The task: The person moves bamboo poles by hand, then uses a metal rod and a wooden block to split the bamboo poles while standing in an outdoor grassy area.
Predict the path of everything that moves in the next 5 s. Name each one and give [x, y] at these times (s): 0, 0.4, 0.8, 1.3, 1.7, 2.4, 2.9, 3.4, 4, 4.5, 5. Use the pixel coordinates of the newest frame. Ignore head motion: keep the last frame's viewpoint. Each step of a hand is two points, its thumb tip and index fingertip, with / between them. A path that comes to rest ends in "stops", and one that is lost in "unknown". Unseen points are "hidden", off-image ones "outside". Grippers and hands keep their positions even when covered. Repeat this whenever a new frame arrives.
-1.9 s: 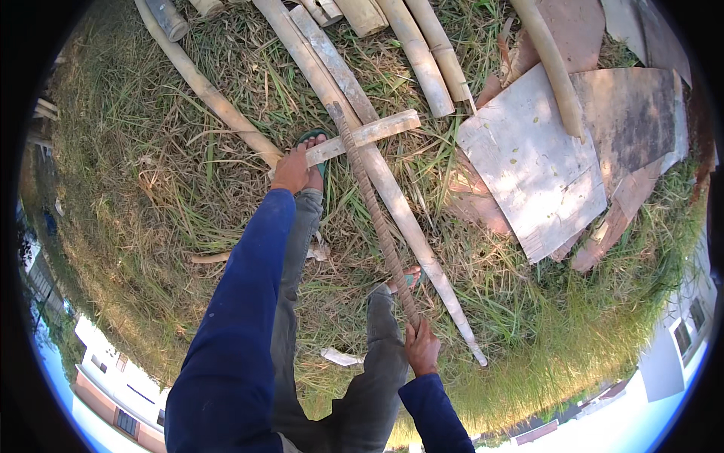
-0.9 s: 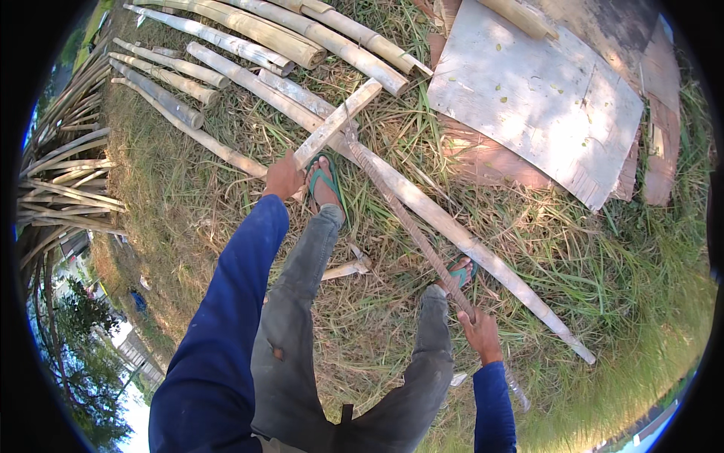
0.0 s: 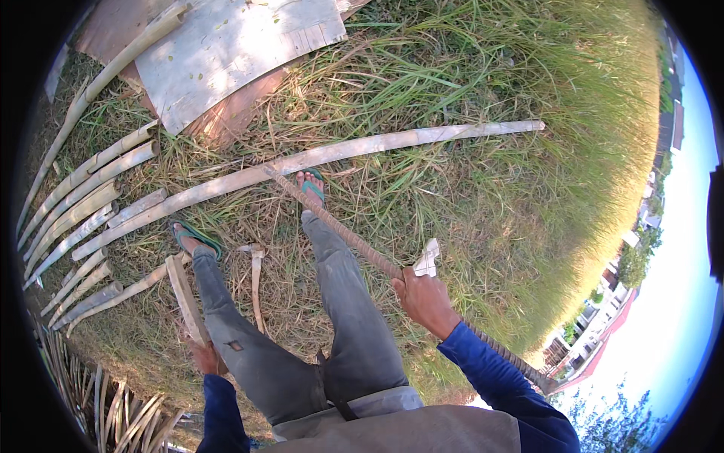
wooden block: [189, 308] [247, 338] [299, 345] [344, 344] [357, 345] [386, 329] [387, 321] [367, 294] [315, 181] [315, 177] [313, 168]
ribbed metal rod: [373, 256] [392, 217] [393, 199] [395, 184] [406, 184] [402, 152] [400, 146] [400, 161] [371, 196] [377, 175] [374, 188]
left hand: [209, 340]/[193, 336] [272, 366]/[259, 369] [326, 368]/[314, 371] [374, 365]/[356, 365] [386, 360]/[373, 362] [417, 344]/[401, 349] [419, 337]/[404, 343] [398, 320]/[378, 324] [324, 209]/[309, 205] [323, 207]/[309, 207] [327, 206]/[315, 205]
right hand: [395, 282]/[409, 280] [413, 237]/[428, 233] [416, 213]/[433, 206] [413, 197]/[430, 185] [423, 194]/[438, 183] [420, 156]/[433, 146] [419, 147]/[431, 138] [429, 164]/[441, 151] [444, 219]/[449, 206] [455, 209]/[456, 197] [442, 218]/[446, 209]

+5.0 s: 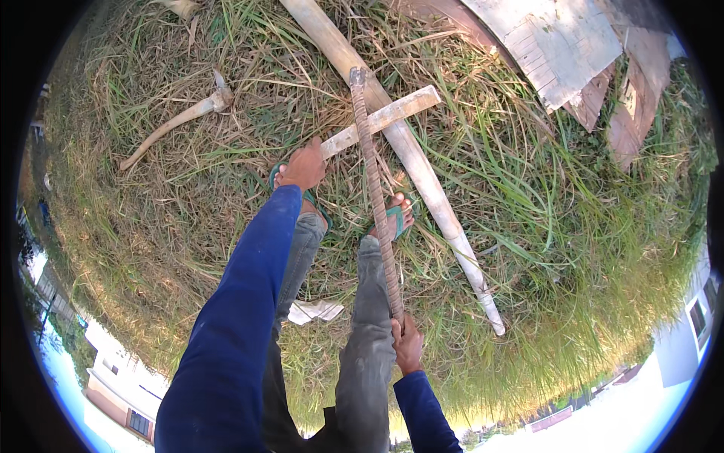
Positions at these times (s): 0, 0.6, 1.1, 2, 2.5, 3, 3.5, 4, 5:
wooden block: [371, 123] [372, 122] [355, 118] [343, 113] [354, 87] [344, 147] [246, 283] [345, 334] [408, 374]
ribbed metal rod: [380, 215] [516, 195] [499, 194] [441, 184] [419, 234] [444, 344] [455, 393] [503, 394] [503, 368]
left hand: [326, 163]/[321, 147] [343, 156]/[338, 138] [314, 157]/[311, 139] [299, 155]/[296, 135] [300, 131]/[292, 111] [305, 200]/[298, 173] [248, 324]/[239, 307] [336, 368]/[321, 358] [400, 403]/[388, 400]
right hand: [394, 320]/[403, 316] [593, 329]/[603, 342] [562, 328]/[578, 323] [478, 246]/[483, 245] [431, 312]/[434, 313] [428, 397]/[424, 401] [433, 425]/[422, 427] [487, 432]/[481, 430] [507, 388]/[509, 383]

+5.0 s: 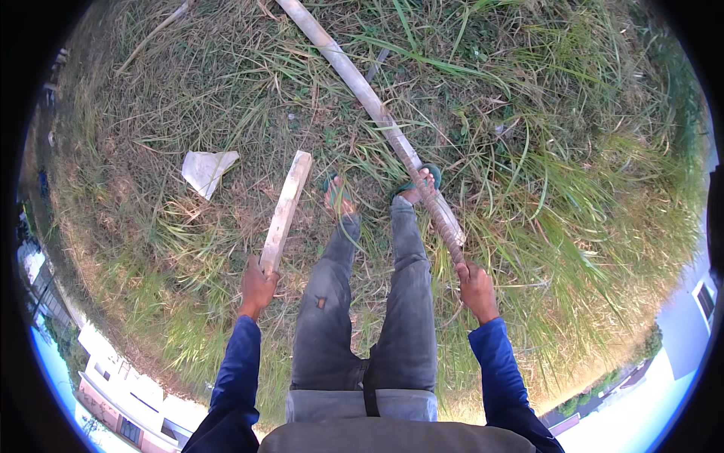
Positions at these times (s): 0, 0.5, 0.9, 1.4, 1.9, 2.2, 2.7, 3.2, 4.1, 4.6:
wooden block: [284, 215] [286, 216] [352, 189] [380, 153] [376, 153] [376, 149] [370, 124] [336, 80] [315, 166] [334, 245]
ribbed metal rod: [441, 224] [436, 222] [432, 209] [439, 206] [419, 205] [415, 202] [411, 222] [431, 267] [447, 312] [472, 294]
left hand: [275, 273]/[259, 261] [274, 270]/[260, 258] [320, 221]/[319, 201] [353, 179]/[348, 165] [341, 176]/[342, 161] [338, 173]/[337, 159] [333, 150]/[334, 136] [313, 127]/[302, 108] [293, 212]/[281, 192] [333, 294]/[318, 283]
right hand: [459, 264]/[464, 263] [458, 265]/[461, 266] [464, 266]/[471, 269] [469, 280]/[480, 275] [446, 276]/[454, 277] [444, 255]/[453, 256] [425, 265]/[429, 272] [411, 334]/[413, 343] [437, 370]/[440, 367] [477, 325]/[477, 320]

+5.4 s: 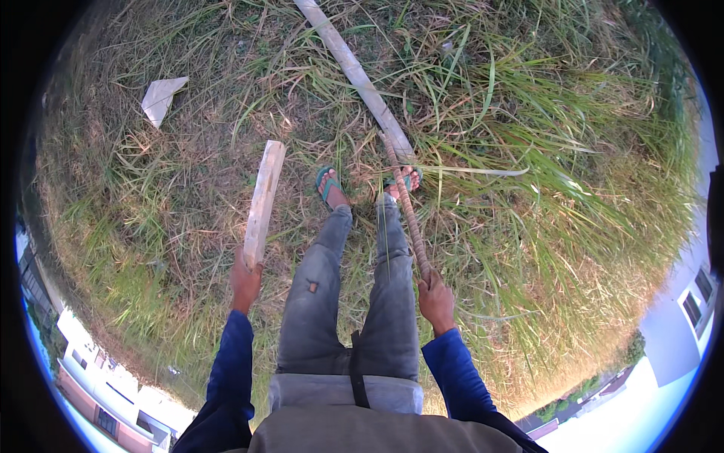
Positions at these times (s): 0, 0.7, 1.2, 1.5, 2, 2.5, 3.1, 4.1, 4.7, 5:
wooden block: [261, 207] [255, 219] [301, 203] [361, 179] [386, 156] [376, 152] [372, 134] [249, 266] [220, 190] [247, 60]
ribbed metal rod: [413, 230] [409, 234] [420, 238] [448, 232] [462, 211] [439, 196] [426, 203] [421, 237] [379, 19] [397, 12]
left hand: [259, 264]/[244, 249] [252, 271]/[240, 260] [272, 248]/[268, 230] [330, 197]/[333, 180] [360, 180]/[357, 166] [350, 177]/[352, 164] [348, 155]/[350, 141] [260, 290]/[261, 291] [222, 228]/[221, 229] [246, 80]/[244, 88]
right hand: [420, 282]/[432, 272] [400, 288]/[413, 279] [416, 295]/[426, 287] [455, 282]/[462, 273] [481, 281]/[490, 279] [466, 255]/[471, 255] [448, 275]/[454, 277] [419, 303]/[430, 300] [390, 44]/[403, 51] [399, 20]/[410, 21]

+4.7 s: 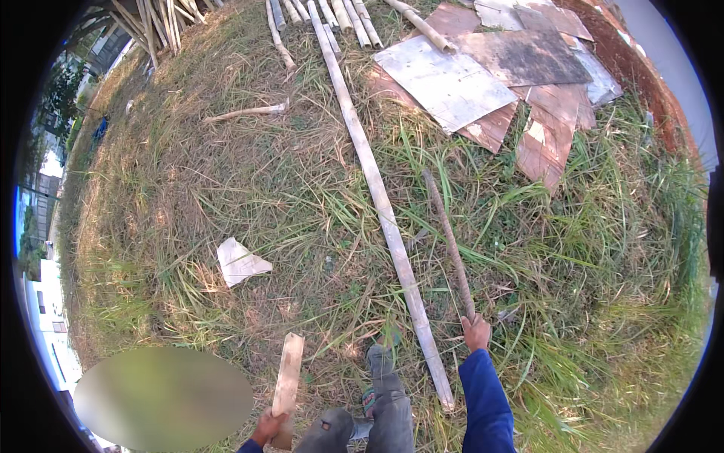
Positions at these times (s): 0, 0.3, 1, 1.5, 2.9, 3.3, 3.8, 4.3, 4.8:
wooden block: [287, 385] [346, 305] [353, 267] stops
ribbed metal rod: [455, 255] [471, 244] [462, 262] stops
long bamboo pole: [370, 170] [370, 170] [370, 170] [413, 269] [395, 237] [364, 159] stops
left hand: [284, 417]/[281, 414] [347, 346]/[341, 342] [347, 291]/[336, 289] [318, 286]/[314, 268] [283, 335]/[273, 319] [276, 359]/[267, 343] [224, 323]/[221, 316] [195, 218]/[197, 224] [246, 82]/[244, 86]
right hand: [463, 319]/[471, 324] [476, 288]/[484, 287] [428, 333]/[424, 337] [459, 371]/[455, 373] [443, 358]/[445, 361] [440, 371]/[443, 370] [410, 313]/[410, 313] [379, 176]/[379, 195] [368, 88]/[372, 94]

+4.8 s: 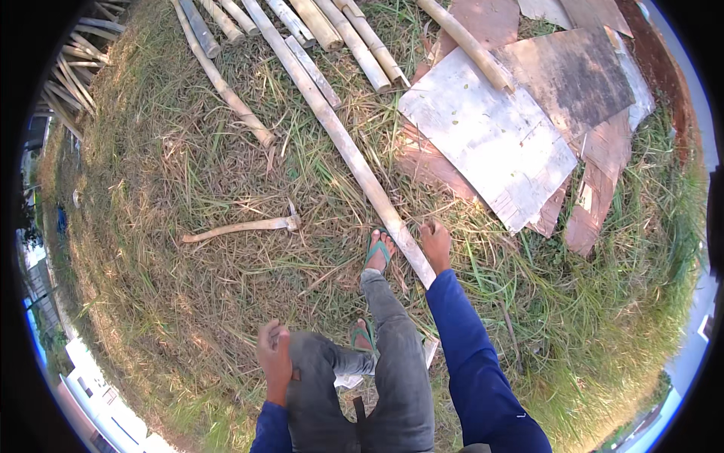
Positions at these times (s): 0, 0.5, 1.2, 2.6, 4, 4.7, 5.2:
long bamboo pole: [364, 176] [364, 176] [364, 176] [364, 176] [352, 158] [209, 73] [174, 106]
bunch of nails: hidden [432, 143] [422, 88] [416, 120] [518, 128] [518, 128] hidden
left hand: [289, 336]/[280, 326] [347, 149]/[343, 143] [353, 87]/[355, 80] [400, 138]/[404, 133] [360, 147]/[354, 149] [174, 159]/[204, 167] [131, 79]/[163, 91]
right hand: [423, 224]/[427, 225] [426, 142]/[436, 142] [410, 92]/[412, 93] [409, 123]/[404, 126] [413, 264]/[429, 247] [382, 260]/[417, 239] [309, 245]/[383, 222]

